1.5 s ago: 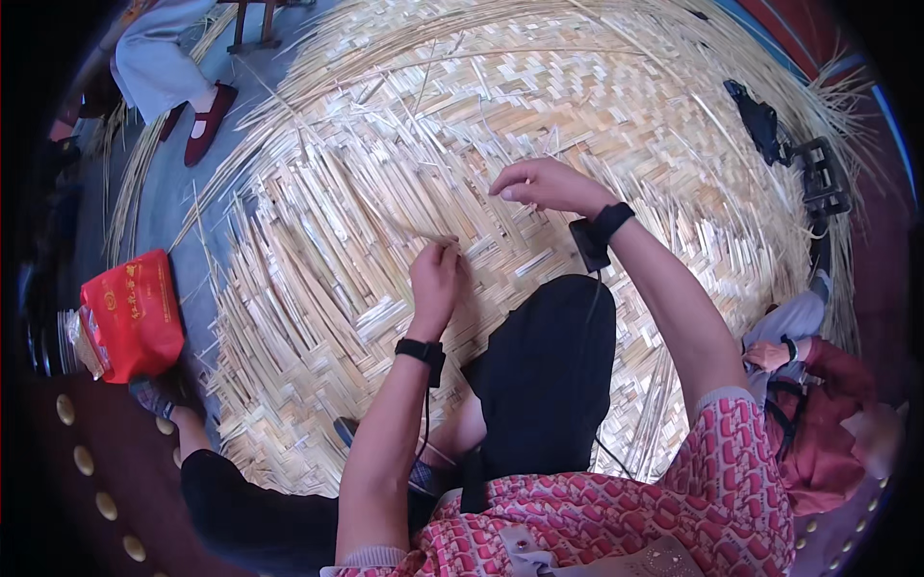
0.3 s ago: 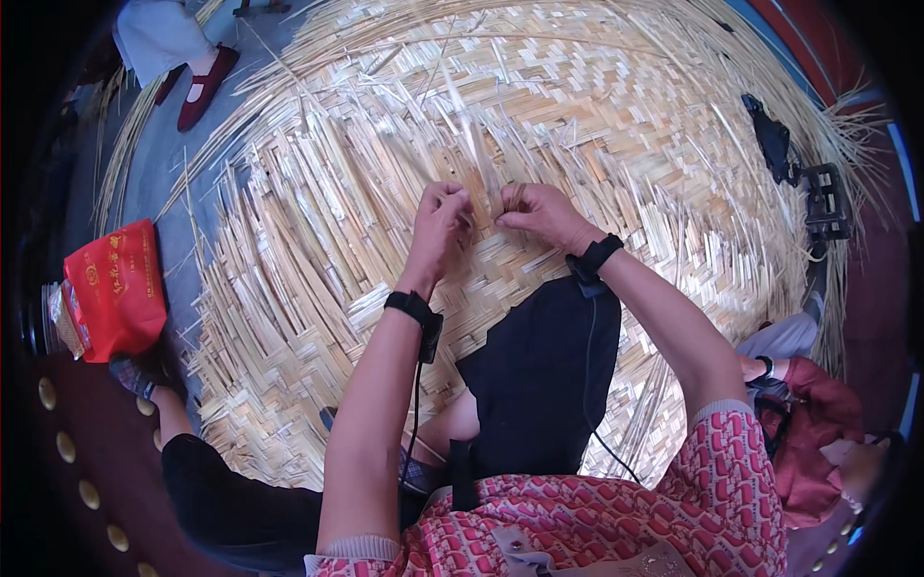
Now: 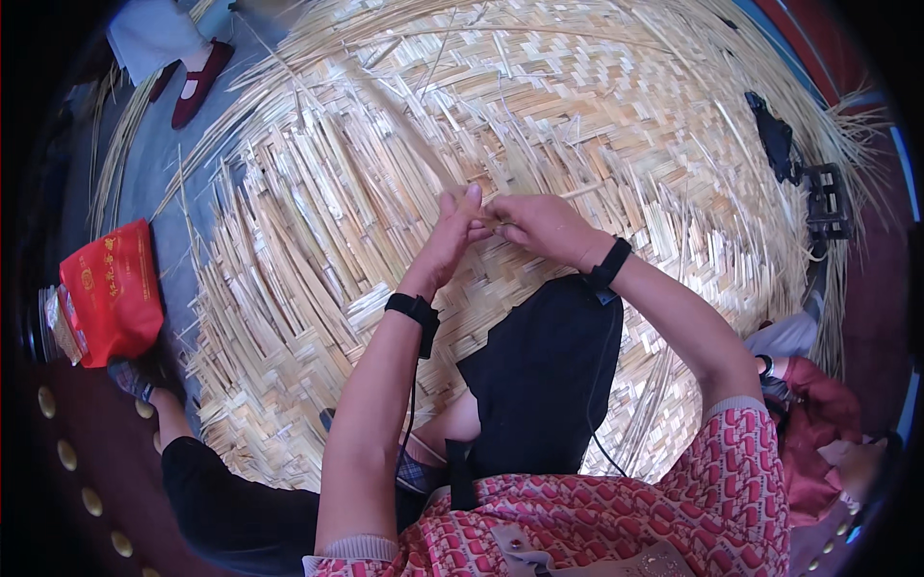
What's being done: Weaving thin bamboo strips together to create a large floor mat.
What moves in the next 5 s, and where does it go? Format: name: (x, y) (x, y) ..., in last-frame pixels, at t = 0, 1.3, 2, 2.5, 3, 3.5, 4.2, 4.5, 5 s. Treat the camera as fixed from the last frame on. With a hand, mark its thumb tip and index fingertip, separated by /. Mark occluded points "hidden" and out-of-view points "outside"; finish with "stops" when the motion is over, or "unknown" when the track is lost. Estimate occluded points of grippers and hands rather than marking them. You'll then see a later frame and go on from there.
short tan bamboo piece: hidden hidden hidden (501, 221) (498, 208) (500, 187) hidden hidden hidden
left hand: (470, 186)/(468, 190) (516, 293)/(497, 243) (529, 265)/(514, 221) (519, 209)/(532, 216) (514, 197)/(525, 213) (520, 184)/(525, 197) (540, 255)/(532, 212) (498, 250)/(492, 233) (368, 271)/(374, 257)
right hand: (508, 224)/(499, 208) (528, 209)/(530, 205) (568, 198)/(571, 197) (534, 161)/(542, 166) (536, 179)/(544, 190) (546, 197)/(544, 186) (530, 180)/(539, 169) (541, 235)/(535, 195) (415, 441)/(389, 420)

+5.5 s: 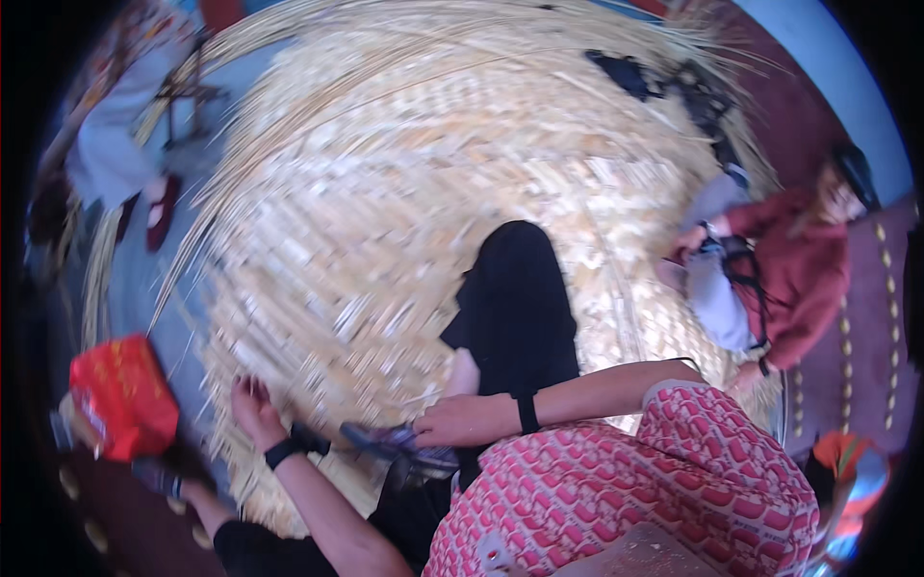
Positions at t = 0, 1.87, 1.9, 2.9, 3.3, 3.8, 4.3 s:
short flat bamboo strip: hidden hidden hidden (661, 368) (568, 335) (528, 225) (431, 205)
short flat bamboo strip: hidden hidden hidden (654, 367) (560, 341) (455, 326) hidden
left hand: (247, 367)/(244, 359) (481, 324)/(485, 318) (491, 326)/(495, 319) (586, 366)/(576, 356) (552, 305)/(551, 297) (468, 320)/(468, 309) (450, 260)/(440, 237)
right hand: (445, 440)/(426, 439) (631, 354)/(632, 354) (631, 353)/(631, 353) (666, 354)/(660, 345) (584, 356)/(574, 356) (527, 227)/(536, 229) (436, 213)/(438, 213)

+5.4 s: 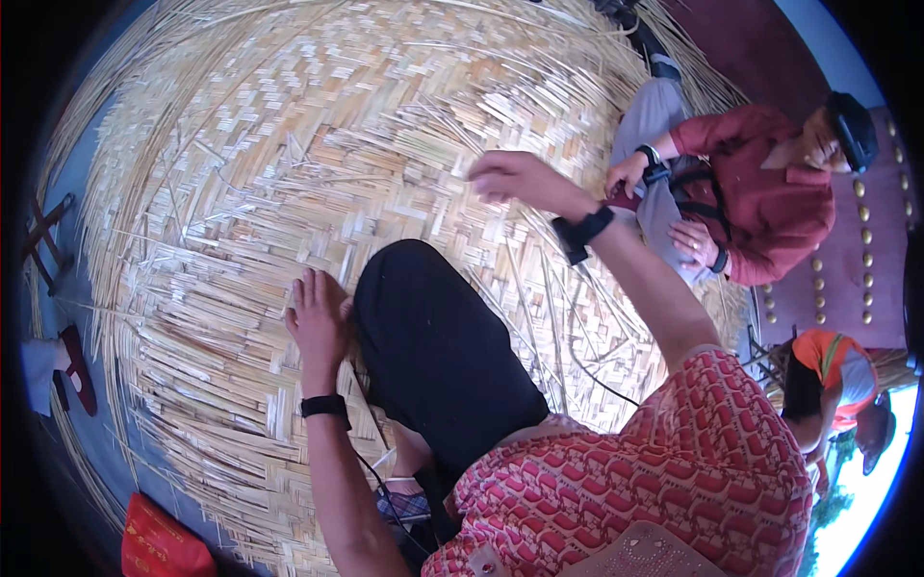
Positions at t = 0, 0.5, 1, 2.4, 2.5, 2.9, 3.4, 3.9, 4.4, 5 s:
medium split bamboo strip: hidden (599, 252) (406, 389) (468, 389) (465, 387) (468, 391) (452, 386) (443, 389) (451, 425) (514, 366)
left hand: (341, 299)/(315, 272) (330, 380)/(324, 360) (449, 389)/(446, 379) (468, 385)/(456, 377) (465, 383)/(453, 374) (473, 396)/(466, 377) (458, 386)/(450, 375) (459, 394)/(451, 383) (300, 402)/(308, 377) (495, 384)/(485, 354)
right hand: (477, 183)/(470, 180) (606, 284)/(600, 284) (495, 402)/(488, 394) (502, 404)/(502, 397) (502, 403)/(499, 395) (501, 396)/(493, 393) (485, 400)/(485, 395) (489, 391)/(475, 410) (533, 389)/(519, 394) (612, 307)/(614, 306)

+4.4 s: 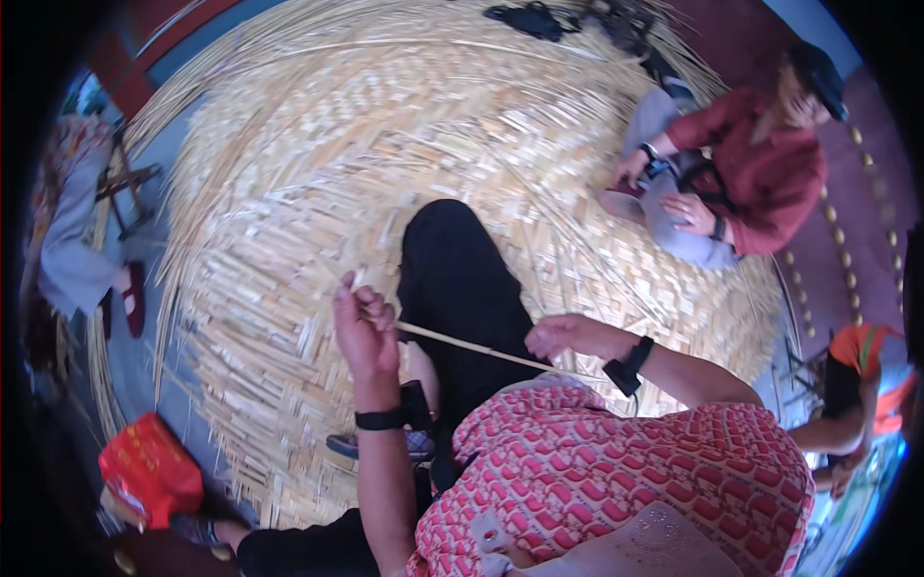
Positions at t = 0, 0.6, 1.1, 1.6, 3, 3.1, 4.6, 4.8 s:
medium split bamboo strip: (462, 343) (521, 290) (521, 278) (490, 245) hidden hidden hidden hidden
short narrow bamboo strip: hidden (612, 247) (620, 229) (464, 290) hidden hidden hidden hidden
long flexible bamboo strip: hidden hidden hidden hidden hidden hidden (202, 442) (149, 459)
left hand: (341, 289)/(354, 273) (501, 295)/(499, 283) (519, 292)/(515, 256) (472, 276)/(474, 261) (360, 339)/(359, 338) (360, 342)/(359, 340) (199, 447)/(175, 451) (187, 568)/(172, 568)
right hand: (542, 331)/(532, 343) (631, 294)/(634, 294) (633, 279)/(633, 277) (529, 299)/(530, 288) (287, 138)/(287, 136) (287, 142)/(289, 141) (246, 354)/(246, 338) (146, 302)/(142, 285)

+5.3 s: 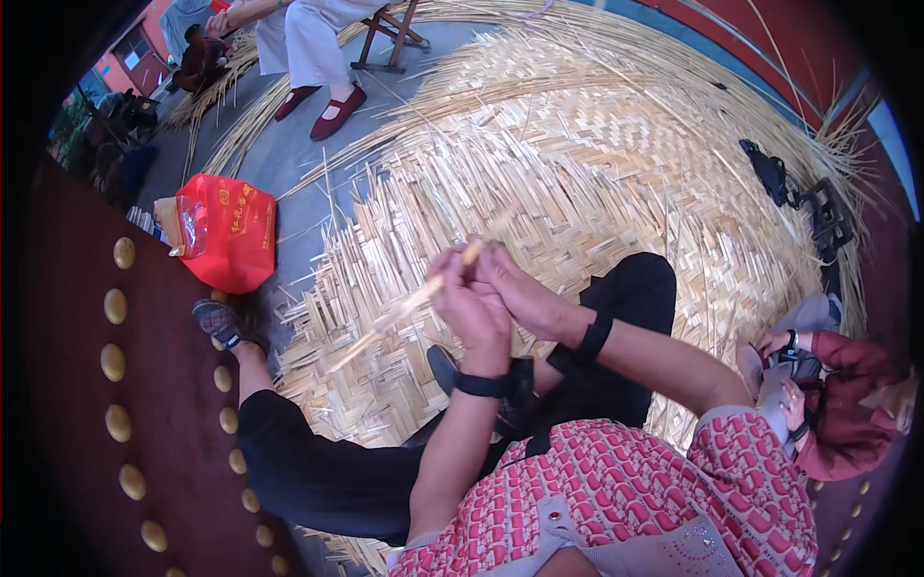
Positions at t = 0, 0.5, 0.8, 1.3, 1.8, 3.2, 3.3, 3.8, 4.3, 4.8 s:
long flexible bamboo strip: (474, 251) (640, 202) (681, 162) (556, 179) (421, 256) (405, 232) (403, 229) (414, 292) (387, 266) (393, 245)
left hand: (441, 260)/(442, 253) (486, 253)/(484, 245) (472, 243)/(469, 241) (473, 189)/(487, 202) (433, 246)/(422, 241) (422, 237)/(412, 229) (424, 234)/(415, 224) (429, 284)/(425, 282) (434, 253)/(430, 250) (441, 238)/(442, 238)
right hand: (493, 247)/(467, 252) (652, 191)/(642, 188) (691, 168)/(680, 167) (578, 213)/(572, 206) (508, 230)/(509, 230) (500, 226)/(500, 220) (500, 224)/(502, 218) (517, 243)/(514, 240) (515, 227)/(517, 224) (522, 219)/(524, 216)

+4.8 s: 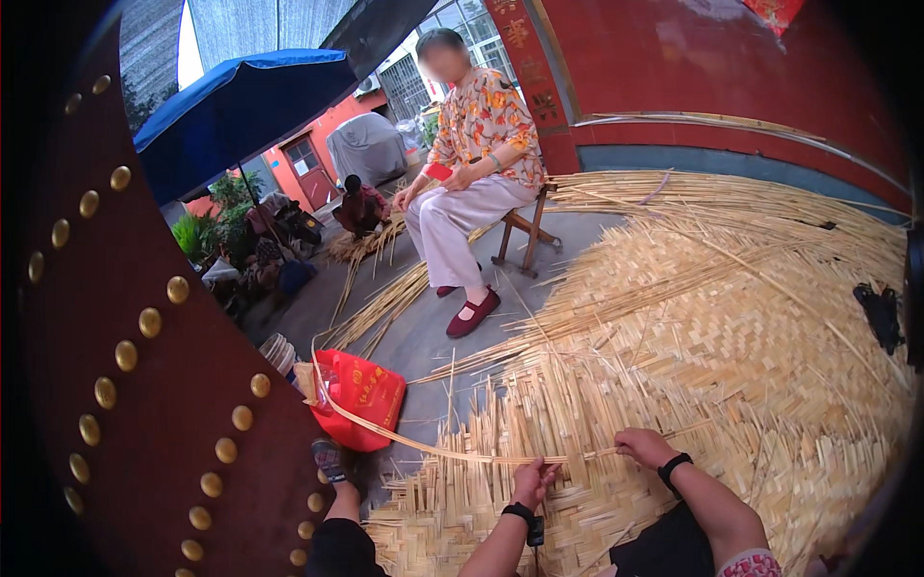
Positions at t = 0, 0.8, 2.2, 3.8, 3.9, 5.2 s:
long flexible bamboo strip: (494, 460) (516, 499) (533, 490) (537, 459) (537, 461) (557, 487)
left hand: (546, 455)/(548, 454) (542, 486)/(543, 486) (599, 438)/(612, 440) (550, 457)/(543, 459) (551, 461)/(544, 463) (634, 477)/(641, 470)
right hand: (620, 449)/(623, 446) (621, 472)/(629, 464) (630, 421)/(632, 413) (650, 430)/(655, 429) (651, 432)/(656, 431) (664, 433)/(669, 428)

